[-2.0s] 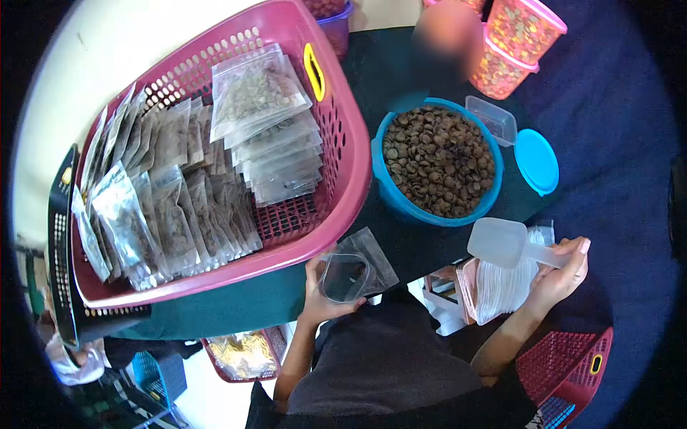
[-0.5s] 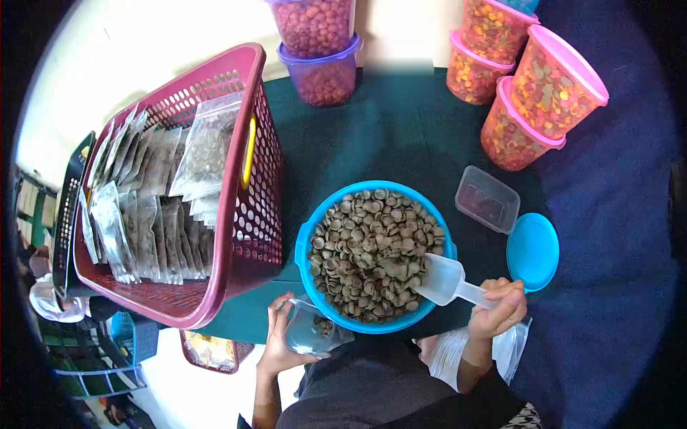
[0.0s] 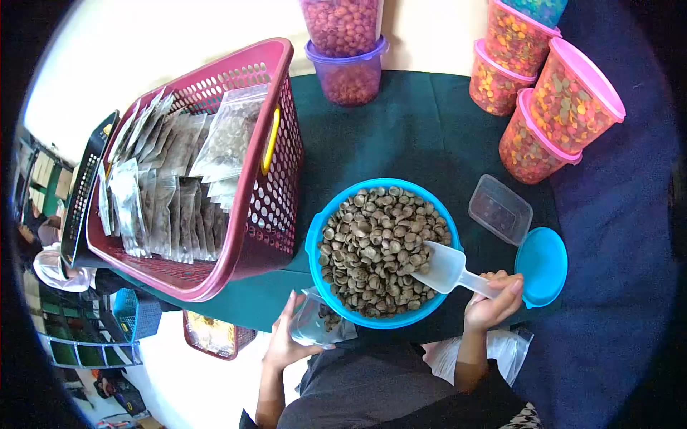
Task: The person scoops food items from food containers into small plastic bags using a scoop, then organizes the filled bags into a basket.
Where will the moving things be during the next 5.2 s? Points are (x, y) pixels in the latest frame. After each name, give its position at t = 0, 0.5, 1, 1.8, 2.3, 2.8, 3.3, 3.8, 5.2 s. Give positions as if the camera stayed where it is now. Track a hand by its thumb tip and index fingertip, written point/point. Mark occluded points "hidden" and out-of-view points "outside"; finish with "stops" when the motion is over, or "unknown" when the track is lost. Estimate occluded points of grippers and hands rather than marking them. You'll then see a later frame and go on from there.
translucent white plastic scoop: (449, 271) (447, 260) (424, 259) (417, 299) (332, 356) (307, 367) (282, 364) (376, 291) (397, 261)
small clear zip plastic bag: (322, 321) (325, 321) (322, 319) (314, 320) (300, 324) (294, 330) (302, 331) (294, 326) (263, 322)
left hand: (331, 351)/(299, 294) (330, 351)/(308, 305) (325, 349)/(310, 304) (313, 341)/(296, 313) (291, 346)/(290, 328) (284, 351)/(285, 335) (294, 355)/(291, 331) (311, 360)/(272, 318) (274, 353)/(231, 296)
right hand: (518, 281)/(495, 289) (509, 251)/(483, 265) (487, 250)/(463, 265) (494, 324)/(468, 326) (412, 387)/(384, 385) (386, 408)/(362, 398) (299, 365)/(307, 382) (436, 321)/(422, 316) (419, 331)/(422, 328)

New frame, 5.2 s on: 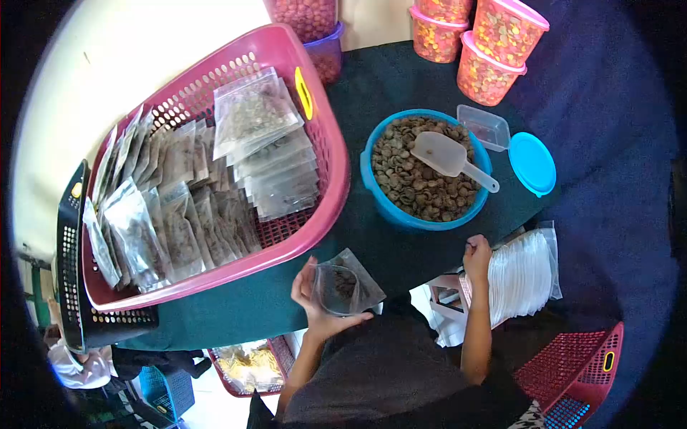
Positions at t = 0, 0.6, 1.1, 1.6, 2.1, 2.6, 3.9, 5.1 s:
translucent white plastic scoop: (449, 158) (449, 158) (449, 158) (449, 158) (449, 158) (449, 158) (452, 157) (411, 142)
small clear zip plastic bag: (347, 285) (346, 286) (347, 284) (359, 284) (355, 277) (370, 260) (376, 271) (377, 275)
left hand: (369, 316)/(301, 274) (374, 316)/(309, 274) (384, 290)/(314, 280) (337, 278)/(333, 272) (358, 304)/(343, 290) (387, 286)/(332, 262) (398, 283)/(343, 266) (399, 286)/(364, 292)
right hand: (469, 246)/(471, 242) (384, 294)/(383, 287) (374, 290)/(373, 258) (364, 248)/(359, 251) (367, 241)/(358, 245) (412, 251)/(390, 244) (474, 177)/(478, 162) (440, 126)/(440, 126)

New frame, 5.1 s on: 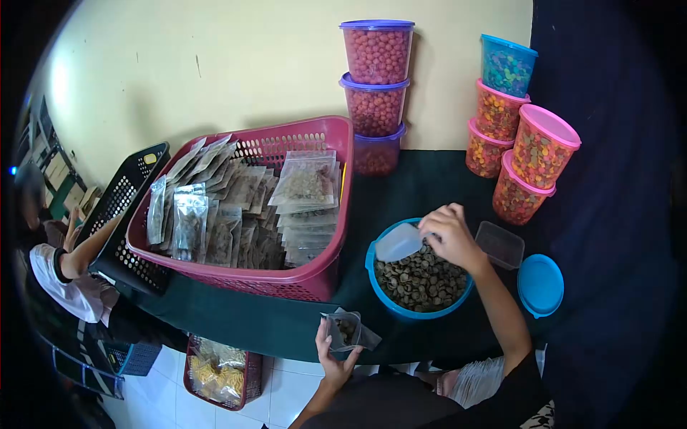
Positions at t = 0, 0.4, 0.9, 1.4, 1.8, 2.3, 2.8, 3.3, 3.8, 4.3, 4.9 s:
translucent white plastic scoop: (403, 241) (437, 229) (451, 233) (442, 253) (460, 255) (450, 283) (436, 277) (440, 279) (440, 279) (441, 280) (445, 276)
left hand: (362, 347)/(329, 335) (367, 351)/(337, 338) (368, 340)/(346, 327) (361, 340)/(344, 325) (354, 344)/(342, 325) (351, 344)/(340, 322) (356, 343)/(344, 322) (360, 343)/(343, 323) (359, 343)/(342, 326) (358, 344)/(344, 323) (345, 344)/(344, 325)
right hand: (431, 235)/(428, 235) (462, 233)/(460, 231) (474, 250)/(466, 228) (461, 273)/(457, 248) (484, 262)/(483, 243) (471, 291)/(475, 286) (446, 294)/(455, 287) (406, 262)/(403, 248) (441, 277)/(438, 269) (457, 298)/(476, 286) (488, 301)/(475, 305)

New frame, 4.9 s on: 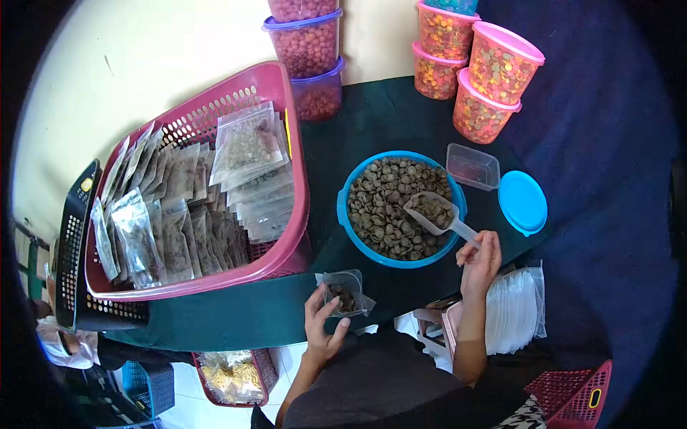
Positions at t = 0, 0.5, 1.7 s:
translucent white plastic scoop: (438, 216) (432, 209) (359, 293)
left hand: (345, 319)/(337, 299) (332, 318)/(332, 299) (342, 316)/(329, 312)
right hand: (490, 234)/(476, 241) (489, 226)/(474, 234) (404, 264)/(415, 286)

